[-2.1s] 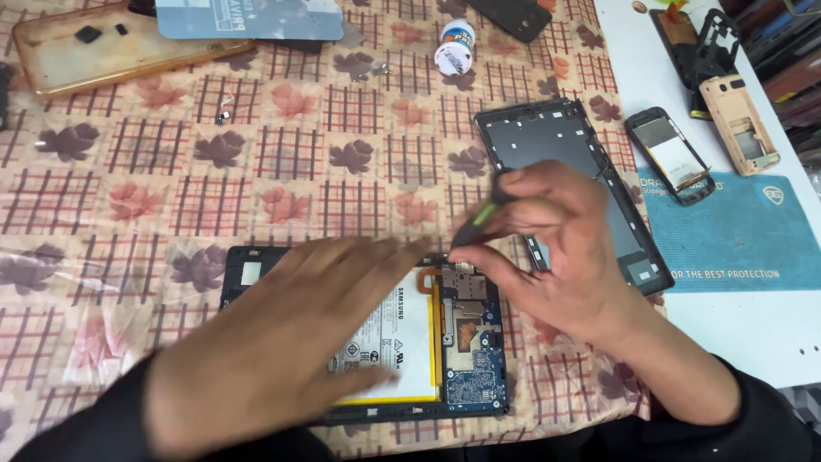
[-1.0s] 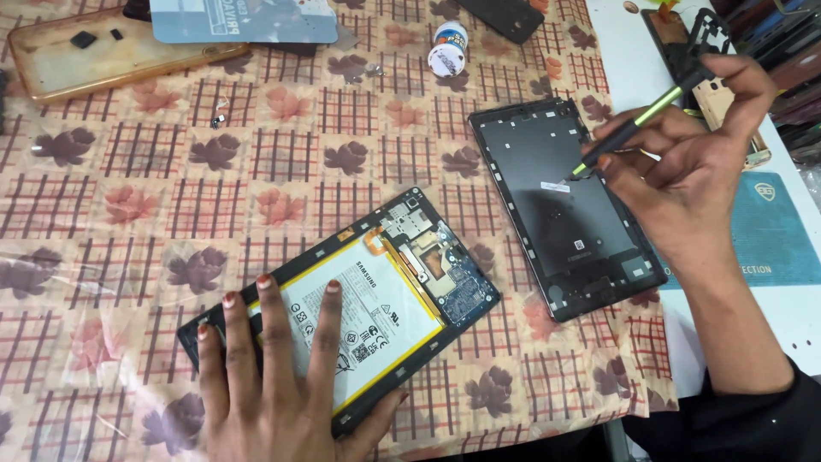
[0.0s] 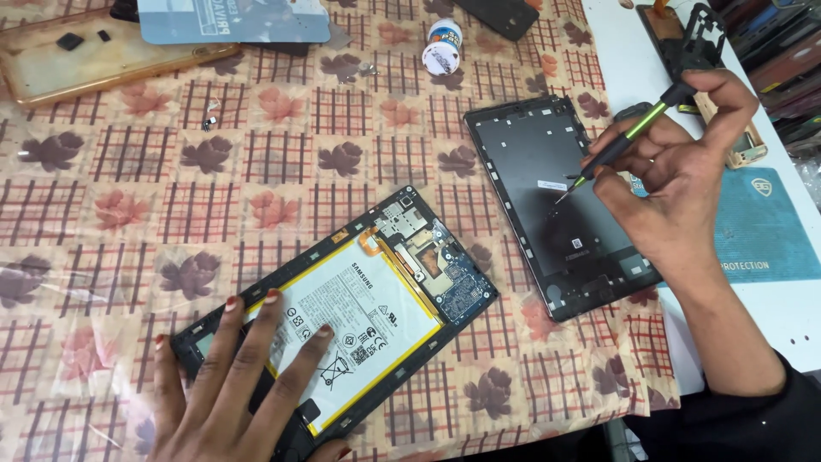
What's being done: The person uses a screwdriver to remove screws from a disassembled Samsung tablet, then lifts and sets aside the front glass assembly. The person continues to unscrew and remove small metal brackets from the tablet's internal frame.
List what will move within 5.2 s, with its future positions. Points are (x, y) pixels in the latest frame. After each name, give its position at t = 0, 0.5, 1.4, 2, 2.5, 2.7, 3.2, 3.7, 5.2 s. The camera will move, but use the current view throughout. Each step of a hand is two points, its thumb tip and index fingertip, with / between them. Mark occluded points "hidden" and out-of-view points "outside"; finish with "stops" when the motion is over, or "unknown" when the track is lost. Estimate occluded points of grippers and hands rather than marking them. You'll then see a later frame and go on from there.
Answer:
opened Samsung tablet with exposed battery: (336, 326) (335, 327) (422, 293) (426, 275) stops
green and black precision screwdriver: (625, 139) (631, 140) (469, 289) (475, 295) (452, 310) (449, 310) (448, 310) (448, 310) (483, 418)
left hand: (351, 439)/(321, 334) (274, 422)/(287, 367) (451, 439)/(417, 351) (421, 419)/(389, 356) (411, 415)/(400, 374) (413, 418)/(404, 376) (414, 417)/(405, 375) (410, 411)/(406, 378) (433, 446)/(407, 403)
right hand: (606, 166)/(681, 98) (616, 166)/(697, 101) (464, 321)/(480, 189) (474, 328)/(491, 197) (454, 347)/(464, 230) (450, 347)/(460, 230) (450, 346)/(460, 231) (451, 345)/(461, 231) (506, 453)/(488, 446)

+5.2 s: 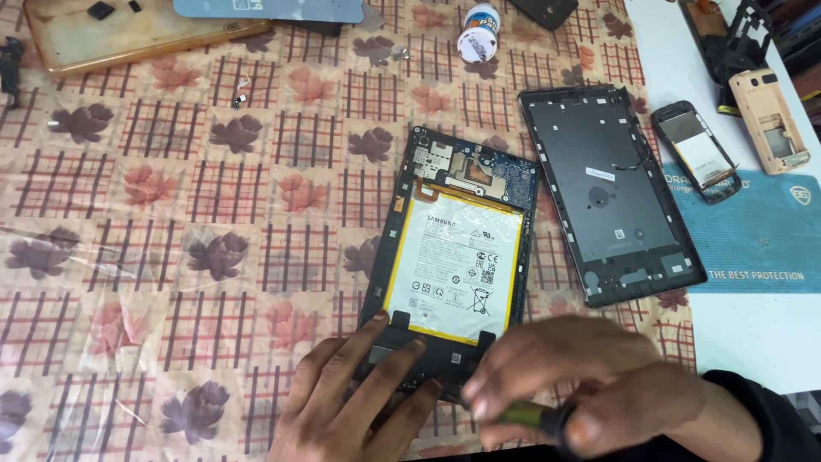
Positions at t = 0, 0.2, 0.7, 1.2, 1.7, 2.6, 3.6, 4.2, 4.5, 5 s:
opened Samsung tablet with exposed battery: (452, 267) (448, 267) (451, 267) (450, 268) (447, 266) (448, 266) (450, 268) (421, 282) (406, 287) (409, 289)
green and black precision screwdriver: (516, 413) (496, 414) (510, 436) (510, 376) (509, 406) (499, 406) (616, 200) (694, 135) (685, 135) (613, 162)
left hand: (449, 440)/(422, 396) (447, 429)/(421, 396) (435, 422)/(424, 394) (452, 442)/(424, 395) (453, 438)/(421, 374) (454, 443)/(418, 382) (462, 421)/(454, 378) (410, 426)/(378, 405) (387, 408)/(324, 413) (408, 414)/(342, 365)
right hand: (536, 450)/(527, 443) outside/(536, 416) (529, 433)/(483, 417) (484, 418)/(558, 336) outside/(563, 397) (496, 436)/(535, 391) (642, 189)/(721, 121) (734, 122)/(795, 87) (716, 122)/(779, 87) (610, 156)/(667, 102)

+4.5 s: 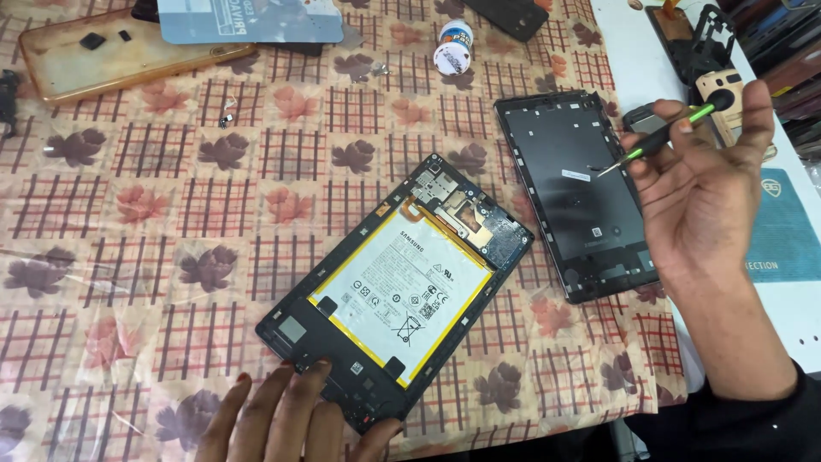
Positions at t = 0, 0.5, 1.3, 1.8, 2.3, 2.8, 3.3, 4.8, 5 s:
opened Samsung tablet with exposed battery: (398, 294) (399, 295) (397, 294) (376, 298) (372, 304) (383, 303) (398, 312) (396, 293) (394, 293)
green and black precision screwdriver: (659, 139) (591, 166) (606, 188) (601, 190) (598, 187) (601, 188) (603, 188) (623, 157) (614, 159)
left hand: (381, 412)/(319, 419) (401, 418)/(335, 372) (416, 448)/(387, 352) (464, 442)/(407, 350) (472, 436)/(418, 359) (478, 429)/(434, 367) (501, 391)/(503, 391) (436, 443)/(405, 394) (437, 441)/(400, 389)
right hand: (686, 126)/(744, 91) (587, 161)/(639, 108) (591, 192)/(678, 145) (586, 189)/(669, 146) (585, 193)/(666, 142) (591, 188)/(671, 142) (587, 188)/(673, 141) (608, 160)/(693, 124) (599, 157)/(684, 124)

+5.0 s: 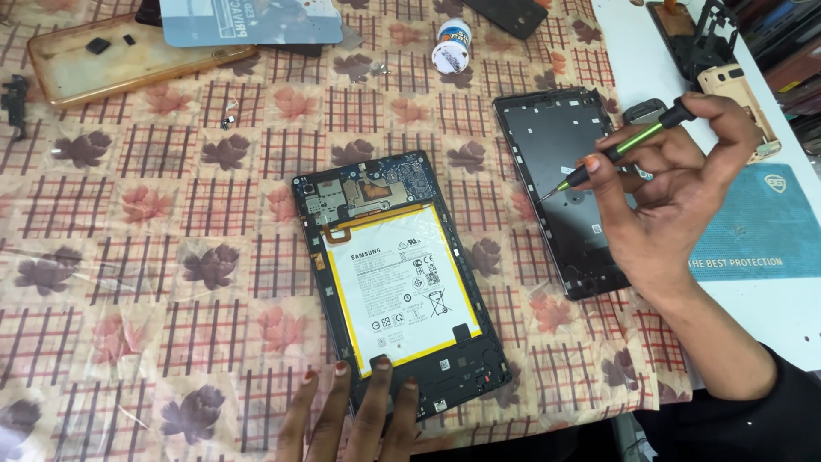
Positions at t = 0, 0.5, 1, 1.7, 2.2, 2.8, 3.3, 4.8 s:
opened Samsung tablet with exposed battery: (398, 287) (400, 285) (407, 274) (426, 248) (418, 257) (414, 262) stops
green and black precision screwdriver: (616, 153) (622, 151) (604, 229) (512, 229) (498, 255) (486, 259) (489, 271) (491, 325)
left hand: (439, 434)/(403, 382) (415, 428)/(393, 361) (439, 420)/(410, 353) (444, 392)/(416, 316) (432, 405)/(397, 362) (428, 412)/(392, 367) (432, 411)/(394, 368) (418, 413)/(389, 367)
right hand: (602, 151)/(686, 116) (611, 152)/(705, 121) (585, 234)/(682, 171) (503, 243)/(563, 146) (490, 277)/(554, 194) (476, 284)/(533, 203) (476, 299)/(542, 226) (471, 374)/(530, 301)

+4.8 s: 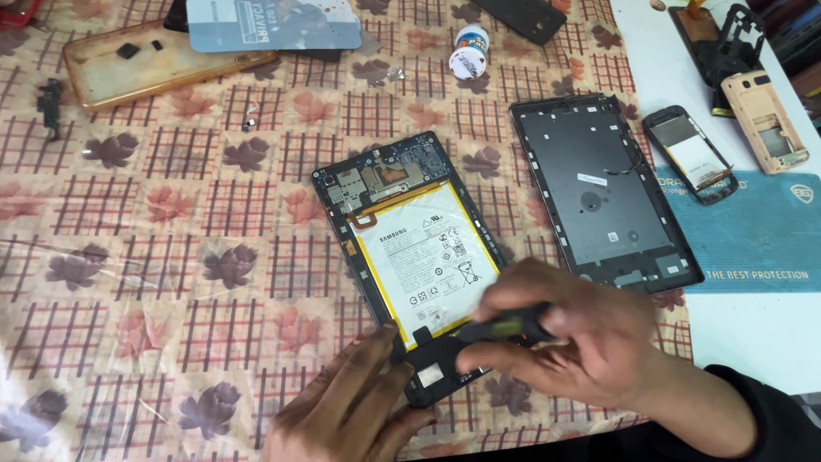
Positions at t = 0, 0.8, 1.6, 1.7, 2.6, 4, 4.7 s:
opened Samsung tablet with exposed battery: (421, 266) (418, 266) (420, 267) (421, 268) (369, 293) (359, 333) (366, 340)
green and black precision screwdriver: (500, 329) (648, 136) (657, 140) (658, 144) (654, 152) (657, 149) (647, 155)
left hand: (426, 416)/(398, 369) (441, 414)/(417, 361) (416, 411)/(399, 362) (415, 411)/(398, 366) (369, 404)/(351, 336) (420, 412)/(417, 365) (455, 439)/(437, 379)
right hand: (479, 378)/(540, 306) (652, 140)/(722, 87) (647, 159)/(737, 89) (644, 159)/(735, 93) (636, 161)/(727, 99) (640, 162)/(724, 105) (628, 168)/(727, 101)

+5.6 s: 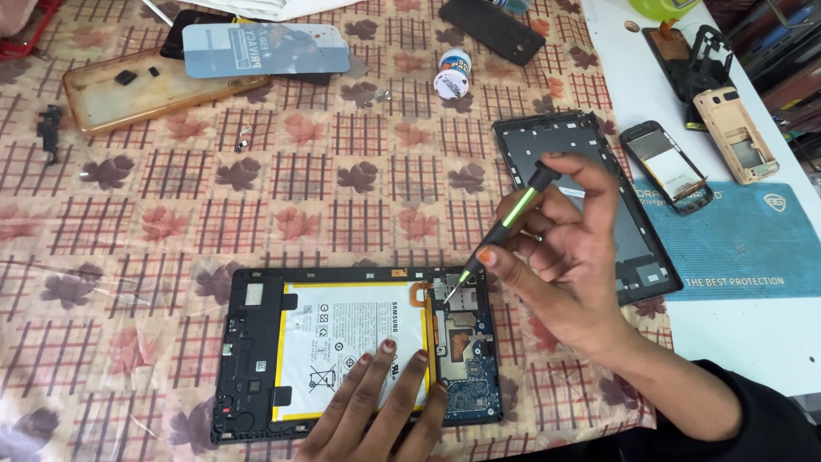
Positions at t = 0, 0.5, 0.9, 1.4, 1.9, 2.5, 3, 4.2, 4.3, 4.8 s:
green and black precision screwdriver: (500, 231) (490, 237) (494, 234) (492, 238) (491, 239) (488, 239) (478, 304) (486, 301) (469, 289) (481, 299)
right hand: (489, 252)/(547, 162) (478, 260)/(529, 169) (479, 258)/(535, 168) (478, 261)/(534, 173) (480, 262)/(533, 174) (479, 265)/(534, 180) (464, 332)/(495, 289) (443, 337)/(504, 280) (450, 339)/(510, 280) (466, 321)/(505, 283)

